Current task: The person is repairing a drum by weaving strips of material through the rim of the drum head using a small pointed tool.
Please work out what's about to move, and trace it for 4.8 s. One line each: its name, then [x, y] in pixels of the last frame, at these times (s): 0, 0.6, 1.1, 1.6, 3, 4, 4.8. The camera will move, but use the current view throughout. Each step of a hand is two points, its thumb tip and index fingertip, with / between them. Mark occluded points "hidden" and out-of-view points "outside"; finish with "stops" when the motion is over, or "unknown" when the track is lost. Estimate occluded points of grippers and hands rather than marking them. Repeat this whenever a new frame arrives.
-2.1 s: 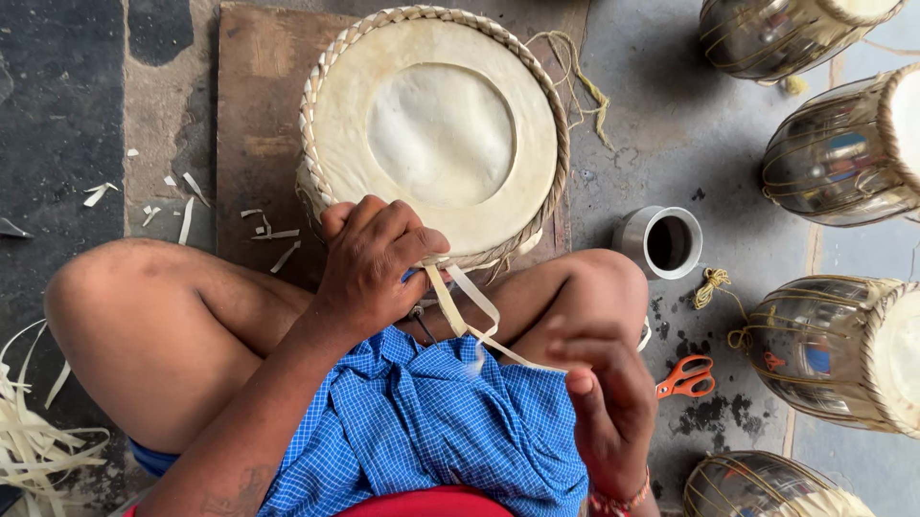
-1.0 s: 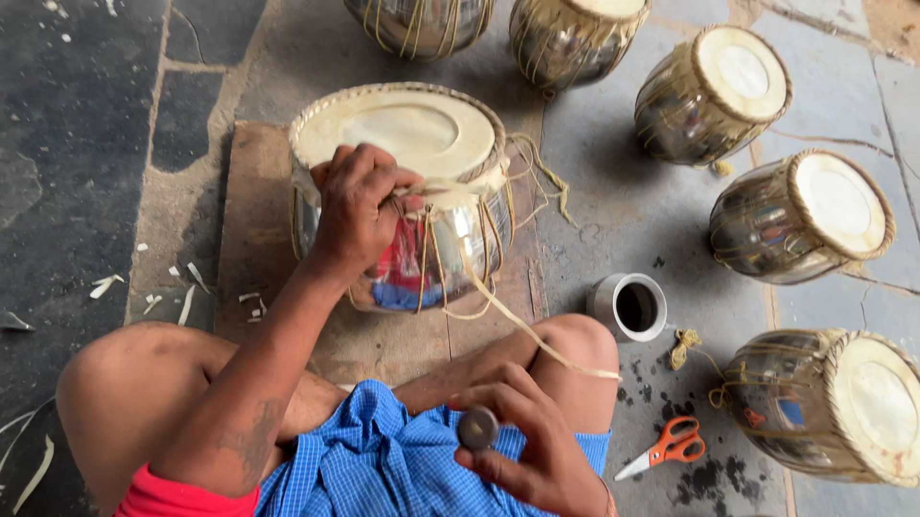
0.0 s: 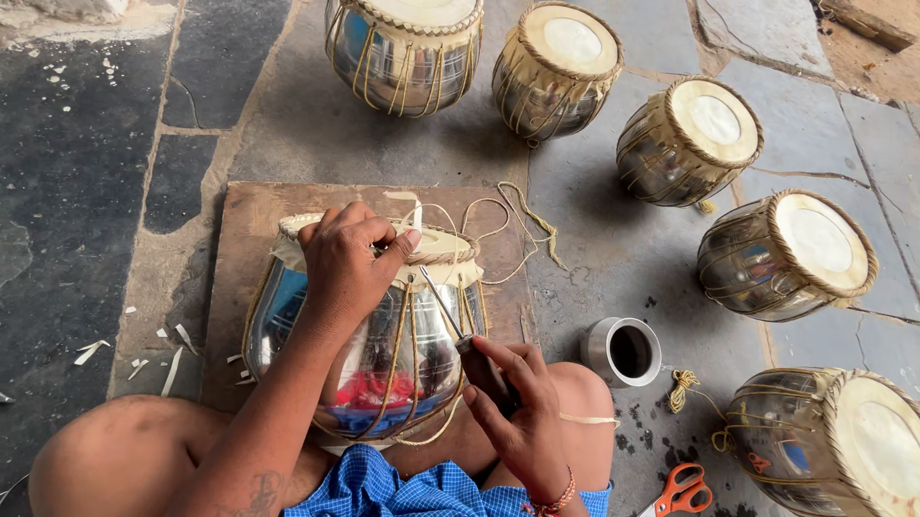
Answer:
large metal drum with cream head and braided rim: [369, 327] [364, 325] [363, 340] [369, 358] stops
awl with dark wooden handle: [473, 356] [454, 339] [436, 375] [423, 412] stops
long cream rawhide strip: [417, 218] [426, 194] [536, 410] [593, 429] [363, 241] [255, 258] [234, 289]
left hand: [416, 238]/[394, 244] [418, 231]/[391, 249] [405, 300]/[395, 301] [399, 322]/[391, 320] [342, 271]/[363, 289] [365, 300]/[383, 307] [394, 330]/[394, 317]
right hand: [470, 390]/[480, 339] [440, 366]/[458, 329] [449, 399]/[444, 355] [459, 393]/[472, 356] [567, 360]/[542, 351] [392, 349]/[388, 338] [398, 333]/[409, 325]

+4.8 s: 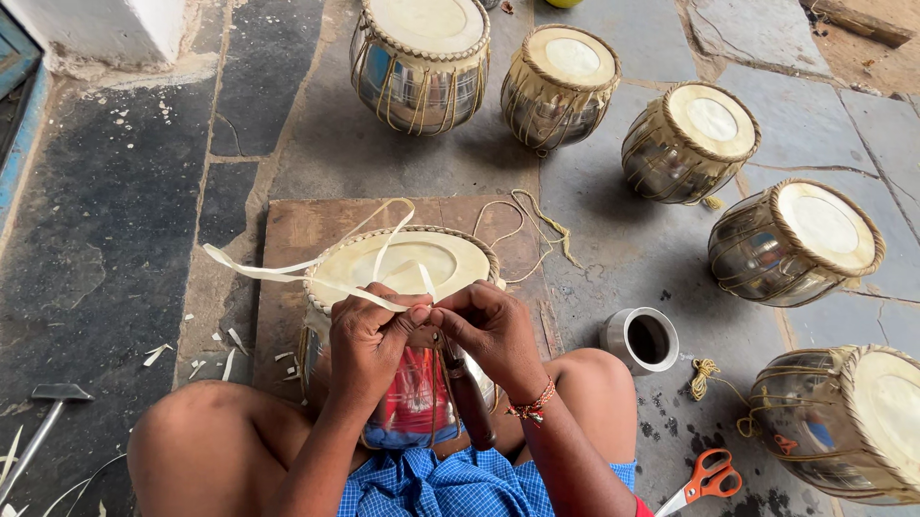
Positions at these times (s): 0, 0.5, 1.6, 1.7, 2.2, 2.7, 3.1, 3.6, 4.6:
awl with dark wooden handle: [460, 381] [460, 381] [460, 381] [460, 381] [460, 381] [460, 381] [462, 380] outside [427, 470]
long cream rawhide strip: [295, 276] [301, 272] [348, 235] [347, 235] [351, 236] [373, 215] [386, 217] [454, 215] [486, 411]
left hand: [429, 308]/[428, 297] [434, 314]/[427, 303] [415, 297]/[401, 301] [414, 298]/[400, 301] [428, 300]/[416, 300] [427, 308]/[415, 300] [436, 311]/[425, 290] [423, 309]/[423, 291] [401, 305]/[421, 284]
right hand: [432, 315]/[441, 310] [433, 315]/[440, 307] [450, 305]/[450, 302] [450, 305]/[449, 300] [439, 302]/[443, 298] [460, 298]/[461, 298] [439, 396]/[437, 354] outside [548, 516]/[556, 505]

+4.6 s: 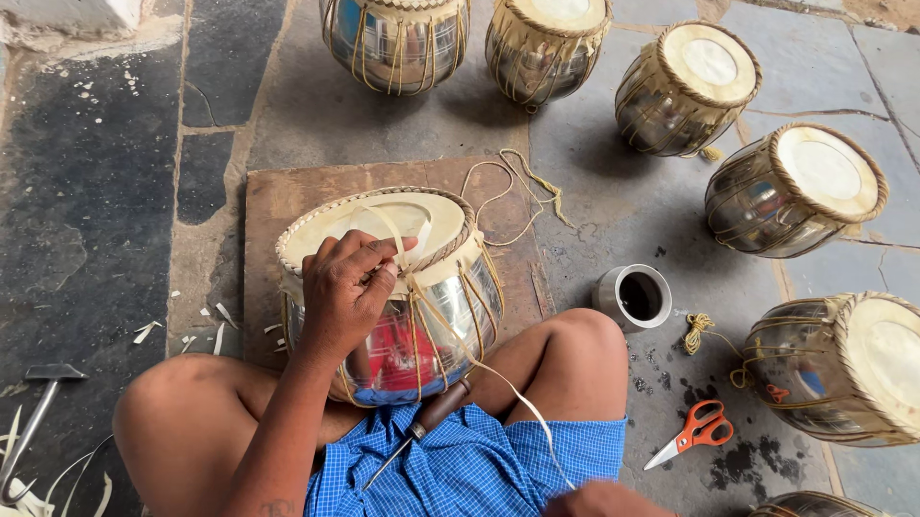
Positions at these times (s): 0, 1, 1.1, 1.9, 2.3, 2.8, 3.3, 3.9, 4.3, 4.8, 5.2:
large metal drum with cream head and braided rim: [391, 294] [397, 291] [395, 294] [412, 288] [409, 287] [410, 297] [400, 290] [402, 287] stops
awl with dark wooden handle: [425, 424] [415, 456] [434, 444] [437, 447] [437, 447] [437, 447] [419, 454] [492, 331] [494, 322] [486, 306] [480, 300]
long cream rawhide strip: [482, 366] [500, 365] [495, 366] [471, 343] [459, 328] [446, 315] [497, 367] [497, 289] [504, 284] [506, 275] [506, 263]
left hand: [392, 265]/[412, 242] [398, 268]/[411, 252] [398, 268]/[408, 256] [431, 284]/[426, 282] [426, 281]/[411, 259] [420, 282]/[422, 248] [424, 245]/[414, 244] [440, 275]/[415, 245] [455, 274]/[422, 241] [459, 261]/[422, 237] [445, 253]/[414, 236]
right hand: [545, 463]/[552, 452] [420, 465]/[396, 455] [421, 471]/[393, 454] [469, 397]/[479, 372] [459, 341]/[478, 344] [456, 346]/[471, 343] [440, 451]/[423, 432] [491, 363]/[497, 313] [491, 362]/[500, 311] [475, 348]/[487, 302] [468, 337]/[476, 287]

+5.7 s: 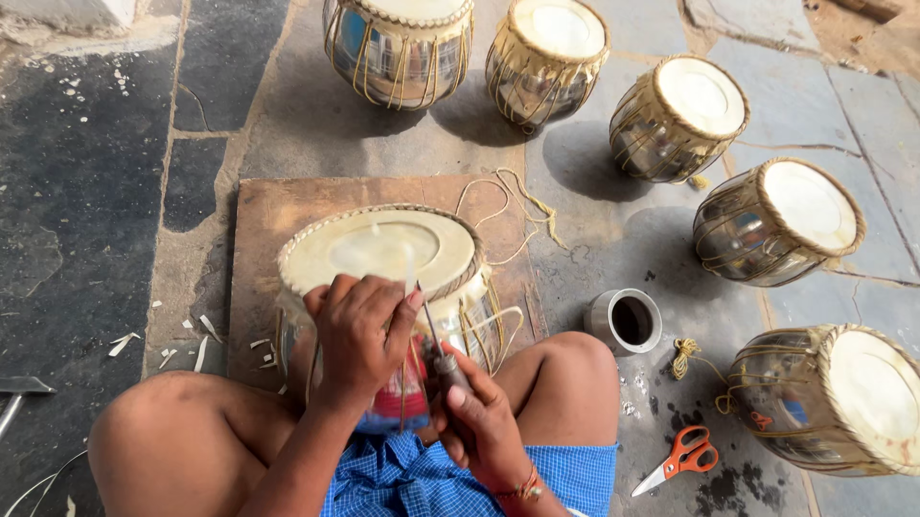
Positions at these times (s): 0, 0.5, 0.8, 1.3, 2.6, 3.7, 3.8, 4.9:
large metal drum with cream head and braided rim: [388, 312] [386, 309] [396, 313] [400, 322] [404, 317] stops
awl with dark wooden handle: [446, 368] [464, 435] stops
long cream rawhide strip: [500, 314] [495, 350] [486, 373] [451, 353] [456, 372] [448, 373] stops
left hand: [420, 294]/[406, 291] [424, 354]/[434, 342] [435, 367]/[440, 353] [451, 392]/[438, 375] [454, 381]/[437, 378] [453, 382]/[444, 372] [451, 382]/[445, 371] [459, 381]/[450, 371]
right hand: [456, 388]/[441, 349] [502, 361]/[472, 389] [466, 411]/[447, 405] [466, 368]/[444, 339] [469, 384]/[465, 353] [468, 386]/[465, 359] [469, 385]/[466, 358] [463, 384]/[465, 366]

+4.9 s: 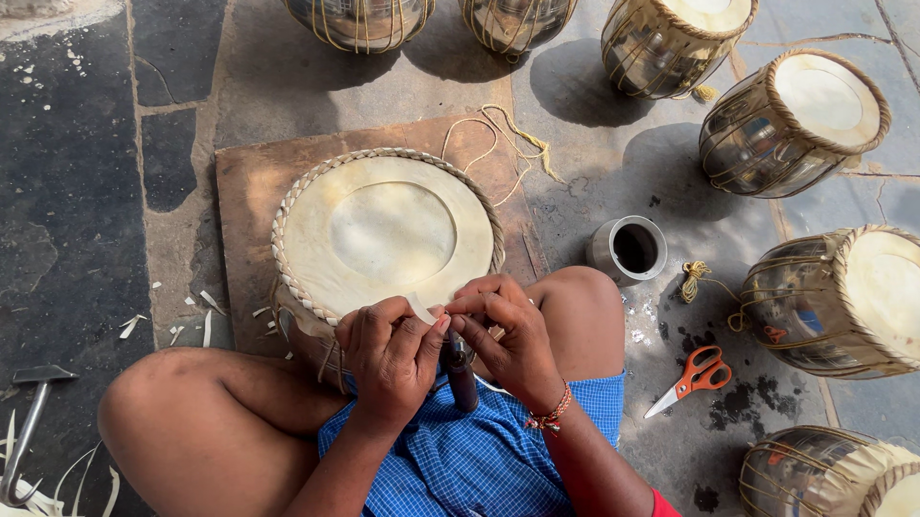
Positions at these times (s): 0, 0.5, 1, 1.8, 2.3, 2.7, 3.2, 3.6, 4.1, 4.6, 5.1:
large metal drum with cream head and braided rim: [387, 258] [382, 254] [362, 226] [361, 248] [365, 248] [364, 232] [368, 230] [382, 232] [376, 230] [362, 208] [366, 233]
awl with dark wooden handle: [459, 366] [459, 366] [432, 275] [495, 400] [450, 388] [450, 388] [450, 388] [450, 388] [450, 388] [450, 400] [577, 391]
long cream rawhide strip: [431, 312] [435, 311] [548, 384] [484, 312] [465, 316] [478, 301] [475, 294] [454, 297] [433, 295] [468, 328] [498, 351]
left hand: [448, 318]/[437, 310] [441, 322]/[434, 307] [373, 189]/[366, 173] [380, 272]/[388, 254] [416, 310]/[415, 279] [397, 303]/[419, 280] [406, 283]/[410, 266] [419, 282]/[413, 270] [413, 284]/[410, 257] [371, 190]/[370, 176] [366, 337]/[379, 317]
right hand: [454, 322]/[453, 304] [471, 318]/[481, 306] [429, 333]/[426, 262] [527, 428]/[497, 382] [459, 296]/[449, 316] [442, 346]/[460, 337] [438, 329]/[453, 324] [428, 306]/[450, 293] [424, 336]/[436, 323] [463, 398]/[453, 378] [593, 424]/[570, 385]

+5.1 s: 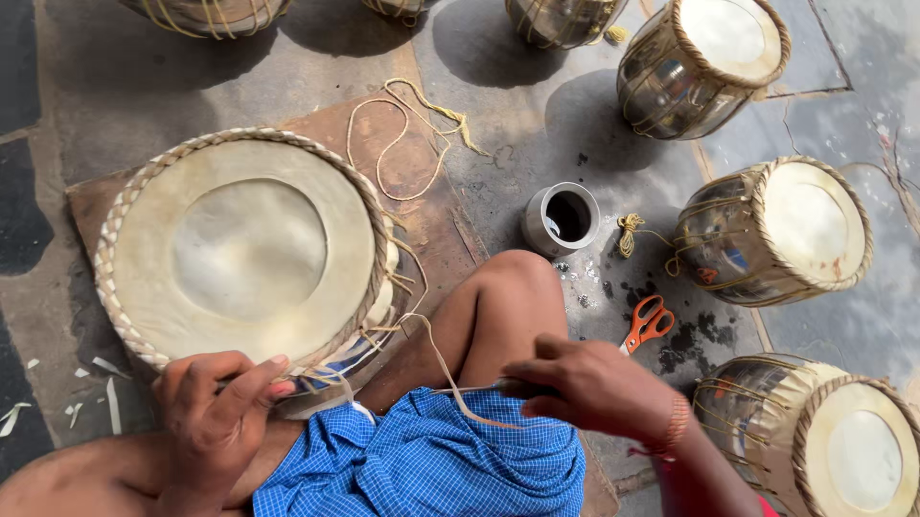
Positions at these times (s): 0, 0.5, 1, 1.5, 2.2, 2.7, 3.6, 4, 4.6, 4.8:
large metal drum with cream head and braided rim: [252, 263] [277, 273] [234, 271] [214, 245] [203, 230] [224, 277] [304, 252] [301, 252] [258, 312] [258, 312]
awl with dark wooden handle: [515, 386] [580, 233] [598, 192] [288, 250] [280, 285] [275, 309] [280, 316] [275, 319] [291, 304] [291, 304]
long cream rawhide strip: [434, 352] [434, 384] [434, 384] [434, 384] [434, 384] [361, 353] [387, 317] [390, 319] [379, 330] [390, 321]
left hand: [280, 377]/[287, 356] [322, 389]/[312, 364] [290, 376]/[279, 354] [280, 318]/[270, 296] [262, 328]/[257, 313] [273, 353]/[254, 340] [333, 342]/[335, 344] [338, 348]/[336, 345] [352, 426]/[361, 426] [301, 413]/[308, 415]
right hand: [536, 413]/[509, 376] [579, 240]/[581, 220] [647, 164]/[652, 139] [368, 186]/[352, 153] [161, 291]/[223, 337] [295, 208]/[283, 213] [292, 214]/[290, 216] [282, 222]/[288, 212] [339, 359]/[349, 333] [343, 356]/[353, 338]

